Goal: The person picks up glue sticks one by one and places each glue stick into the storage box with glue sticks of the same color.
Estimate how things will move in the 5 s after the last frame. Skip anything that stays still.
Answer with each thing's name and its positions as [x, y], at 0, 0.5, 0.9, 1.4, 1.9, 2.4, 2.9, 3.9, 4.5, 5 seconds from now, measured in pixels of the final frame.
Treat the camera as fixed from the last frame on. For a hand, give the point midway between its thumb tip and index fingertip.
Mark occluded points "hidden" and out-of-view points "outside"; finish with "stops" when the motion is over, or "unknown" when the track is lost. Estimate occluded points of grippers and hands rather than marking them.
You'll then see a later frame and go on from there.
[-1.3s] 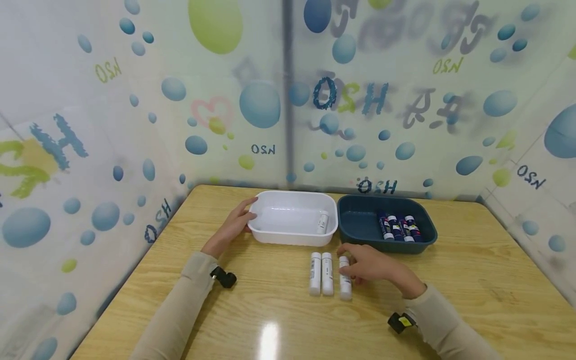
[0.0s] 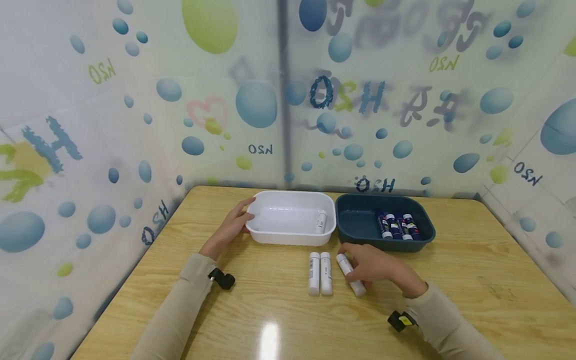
white glue stick: [351, 275] [349, 271] [348, 270] [347, 264] [341, 239] [322, 213] [306, 193] [309, 218] [312, 223] [313, 223]
right hand: [336, 269] [335, 265] [335, 264] [335, 257] [330, 231] [310, 206] [295, 188] [301, 211] [308, 217] [308, 214]

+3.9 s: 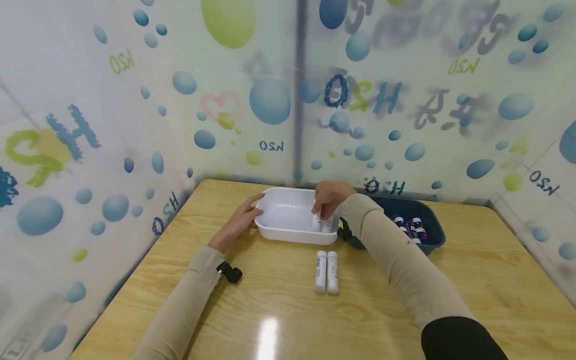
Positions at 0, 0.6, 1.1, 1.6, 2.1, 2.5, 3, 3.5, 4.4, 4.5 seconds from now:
right hand: [310, 210] [317, 215] [316, 212] [314, 208] [322, 239] [330, 252] [327, 250] [327, 250] [319, 258] [318, 258]

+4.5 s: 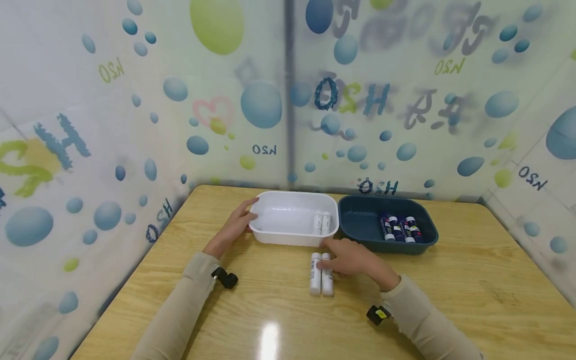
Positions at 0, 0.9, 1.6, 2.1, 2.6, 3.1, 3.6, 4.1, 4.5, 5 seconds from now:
white glue stick: [327, 274] [332, 275] [339, 277] [342, 276] [342, 275] [341, 268] [339, 263] [337, 259] [331, 246] [318, 225]
right hand: [313, 260] [319, 264] [325, 269] [327, 270] [327, 271] [326, 266] [326, 260] [325, 253] [319, 241] [306, 219]

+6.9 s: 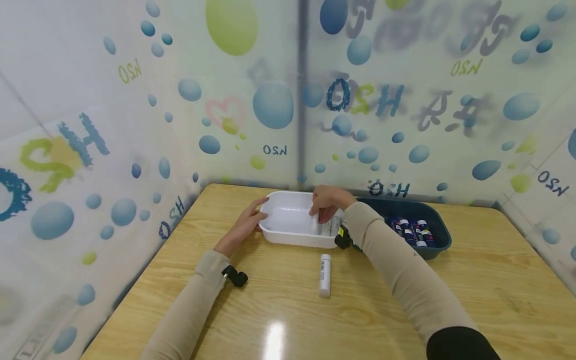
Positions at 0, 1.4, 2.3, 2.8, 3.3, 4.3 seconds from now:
right hand: [307, 211] [310, 218] [313, 236] [319, 248] [320, 259] [313, 267]

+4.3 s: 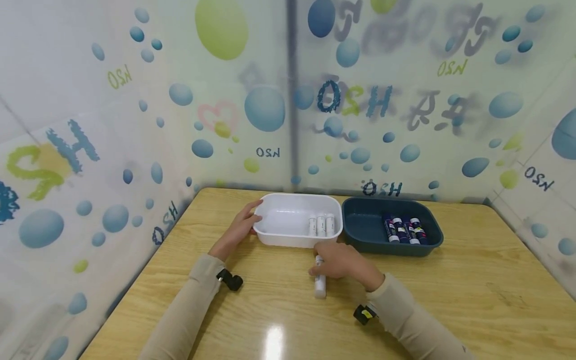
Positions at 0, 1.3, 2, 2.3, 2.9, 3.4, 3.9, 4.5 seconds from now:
white glue stick: [320, 276] [323, 278] [318, 274] [318, 269] [306, 221] [295, 184] [294, 182] [303, 215]
right hand: [308, 267] [309, 275] [306, 269] [306, 263] [297, 215] [287, 179] [289, 179] [298, 205]

